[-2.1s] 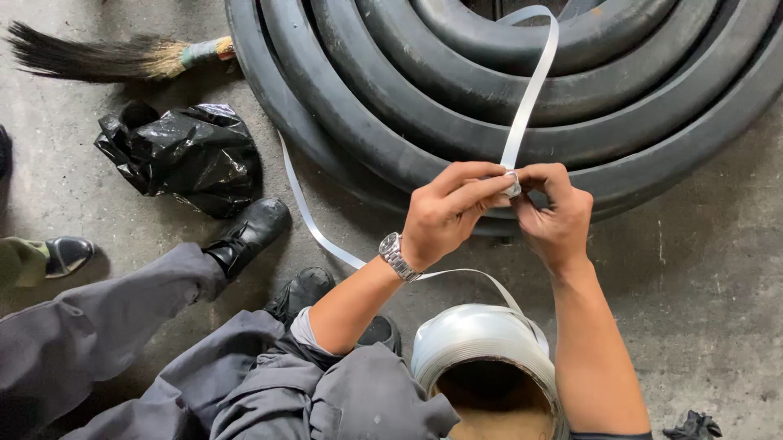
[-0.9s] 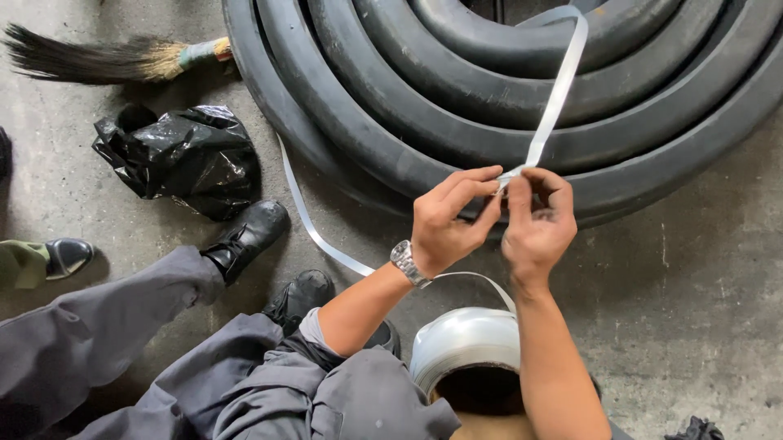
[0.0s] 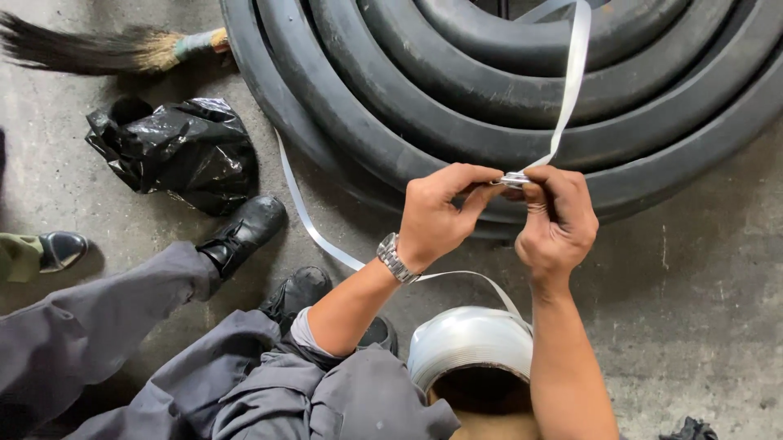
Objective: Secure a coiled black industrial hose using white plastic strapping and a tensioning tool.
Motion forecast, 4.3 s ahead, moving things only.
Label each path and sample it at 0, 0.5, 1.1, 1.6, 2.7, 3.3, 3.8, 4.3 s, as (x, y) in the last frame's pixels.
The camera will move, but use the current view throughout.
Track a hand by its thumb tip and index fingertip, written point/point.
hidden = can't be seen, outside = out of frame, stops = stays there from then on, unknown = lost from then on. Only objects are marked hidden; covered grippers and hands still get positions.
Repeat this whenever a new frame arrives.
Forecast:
white plastic strap: (564, 117) (542, 134) (542, 136) (519, 134) (456, 110) (461, 124) (477, 119) (462, 123)
metal wire buckle: (514, 180) (503, 185) (501, 194) (488, 198) (468, 169) (461, 181) (475, 169) (461, 169)
left hand: (492, 185)/(495, 170) (494, 183)/(501, 170) (503, 183)/(498, 158) (479, 188)/(491, 170) (468, 152)/(464, 144) (463, 167)/(461, 165) (480, 155)/(481, 152) (468, 157)/(467, 152)
right hand: (527, 179)/(529, 171) (516, 183)/(511, 177) (518, 182)/(512, 184) (501, 191)/(502, 186) (337, 333)/(324, 300) outside/(665, 420) (487, 293)/(502, 299) (443, 282)/(435, 286)

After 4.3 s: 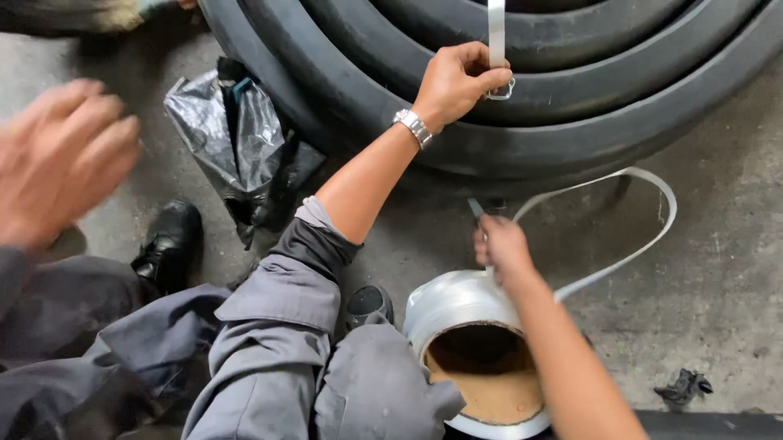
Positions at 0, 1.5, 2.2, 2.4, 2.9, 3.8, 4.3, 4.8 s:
white plastic strap: (497, 39) (513, 218) (494, 170) (499, 163) (500, 152) (484, 170) (503, 118) (490, 175)
metal wire buckle: (499, 87) (499, 123) (495, 114) (498, 110) (494, 121) (503, 94) (490, 89) (496, 105)
left hand: (508, 71)/(504, 68) (505, 106)/(504, 107) (492, 113)/(494, 103) (496, 105)/(502, 106) (498, 110)/(500, 105) (516, 90)/(506, 88) (484, 65)/(498, 74) (497, 81)/(501, 97)
right hand: (477, 214)/(469, 220) (575, 153)/(542, 178) (525, 63)/(503, 77) (524, 54)/(502, 72) (505, 155)/(497, 178) (490, 115)/(486, 134) (500, 129)/(504, 120) (489, 123)/(491, 120)

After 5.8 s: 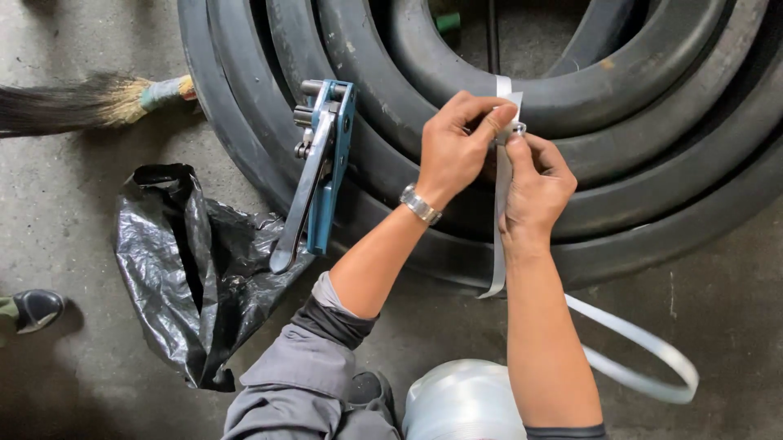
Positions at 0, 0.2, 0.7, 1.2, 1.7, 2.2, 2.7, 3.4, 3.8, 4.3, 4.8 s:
white plastic strap: (502, 189) (503, 199) (517, 202) (504, 204) (501, 202) (499, 167) (487, 178) (486, 191) (486, 172) (475, 177) (475, 189)
metal wire buckle: (514, 130) (510, 137) (517, 146) (508, 132) (507, 145) (507, 119) (503, 118) (509, 148) (511, 124) (488, 130) (488, 130)
left hand: (510, 111)/(509, 104) (496, 124)/(493, 115) (494, 157)/(499, 139) (511, 160)/(503, 139) (509, 127)/(502, 92) (506, 95)/(513, 90) (509, 89)/(502, 88) (513, 114)/(513, 110) (519, 83)/(516, 75) (514, 2)/(519, 22) (504, 7)/(510, 27)
right hand: (517, 135)/(514, 133) (513, 140)/(513, 140) (531, 142)/(522, 146) (523, 140)/(515, 148) (514, 141)/(505, 146) (498, 185)/(504, 209) (486, 226)/(466, 267) (481, 239)/(465, 276) (480, 220)/(462, 254) (476, 236)/(456, 267) (472, 246)/(453, 277)

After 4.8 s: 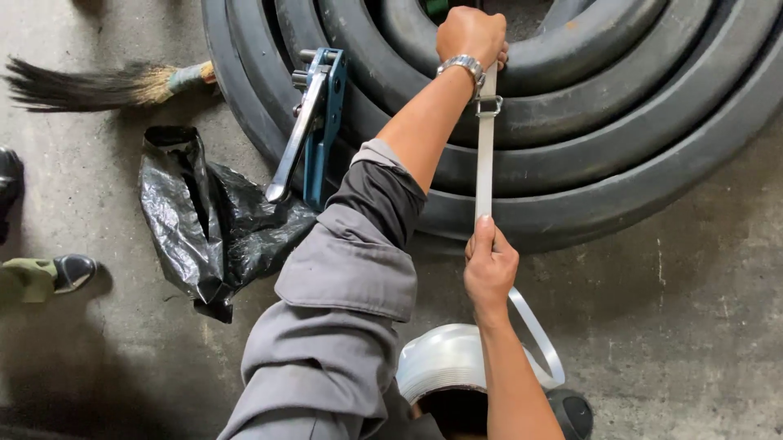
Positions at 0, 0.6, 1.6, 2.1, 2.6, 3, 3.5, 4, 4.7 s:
white plastic strap: (485, 171) (479, 181) (477, 176) (478, 178) (469, 178) (466, 191) (467, 208) stops
metal wire buckle: (488, 106) (488, 106) (484, 110) (480, 120) (465, 113) (464, 127) (465, 145) (464, 139) (463, 137)
left hand: (493, 20)/(500, 35) (497, 24)/(478, 29) (502, 97)/(482, 99) (482, 115)/(480, 109) (466, 108)/(463, 102) (467, 120)/(461, 115) (466, 139)/(464, 135) (465, 130)/(461, 127) (466, 128)/(458, 124)
right hand: (486, 218)/(472, 252) (481, 230)/(467, 258) (484, 216)/(472, 248) (486, 223)/(472, 255) (478, 232)/(470, 263) (475, 246)/(465, 276) (475, 266)/(464, 293) (475, 262)/(463, 289) (470, 277)/(463, 306)

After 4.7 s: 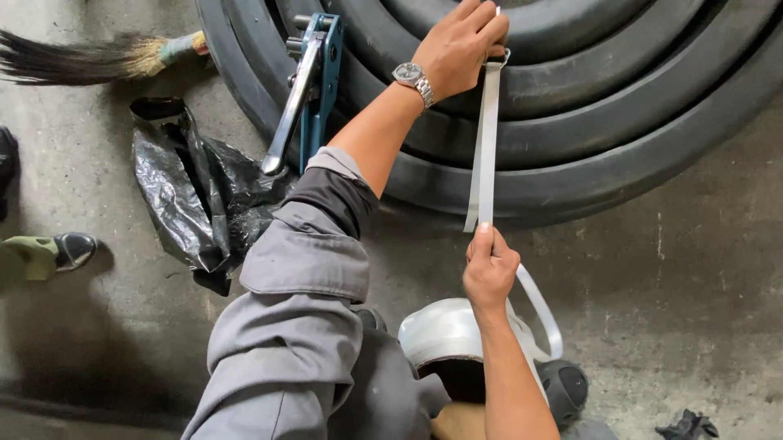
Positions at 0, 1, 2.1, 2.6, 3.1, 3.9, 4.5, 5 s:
white plastic strap: (488, 147) (486, 141) (476, 128) (486, 142) (499, 159) (506, 148) (496, 151) (493, 148)
metal wire buckle: (497, 57) (498, 43) (528, 56) stops
blue strap tensioning tool: (311, 89) (311, 89) (268, 123) (554, 213) (542, 227) (541, 229) (526, 228) (523, 234)
left hand: (503, 47)/(494, 41) (503, 32)/(495, 28) (480, 129)/(488, 137) (484, 139)/(488, 150) (500, 145)/(507, 164) (501, 143)/(505, 164) (488, 152)/(505, 164) (489, 144)/(507, 149)
right hand: (485, 226)/(473, 254) (482, 228)/(473, 255) (290, 133)/(305, 143) (548, 252)/(564, 231) (523, 239)/(534, 230) (510, 234)/(528, 230) (509, 244)/(526, 237) (509, 260)/(527, 246)

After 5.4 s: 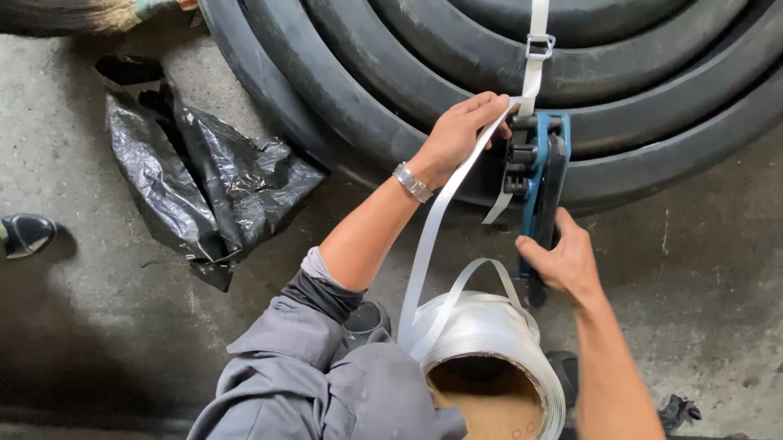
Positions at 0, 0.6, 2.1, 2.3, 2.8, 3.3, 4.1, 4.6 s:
white plastic strap: (504, 110) (502, 101) (496, 135) (493, 137) (481, 129) (475, 133) (473, 147) (477, 151)
blue strap tensioning tool: (541, 188) (527, 192) (520, 210) (516, 208) (514, 198) (509, 188) stops
left hand: (502, 99)/(517, 114) (495, 92)/(507, 112) (492, 148)/(486, 140) (503, 118)/(490, 120) (483, 110)/(481, 103) (472, 120)/(469, 107) (473, 146)/(471, 125) (477, 161)/(474, 127)
right hand: (521, 238)/(534, 220) (506, 242)/(520, 228) (516, 248)/(533, 196) (512, 248)/(534, 199) (520, 233)/(532, 184) (531, 194)/(536, 200) (556, 159)/(563, 172) (547, 142)/(556, 170)

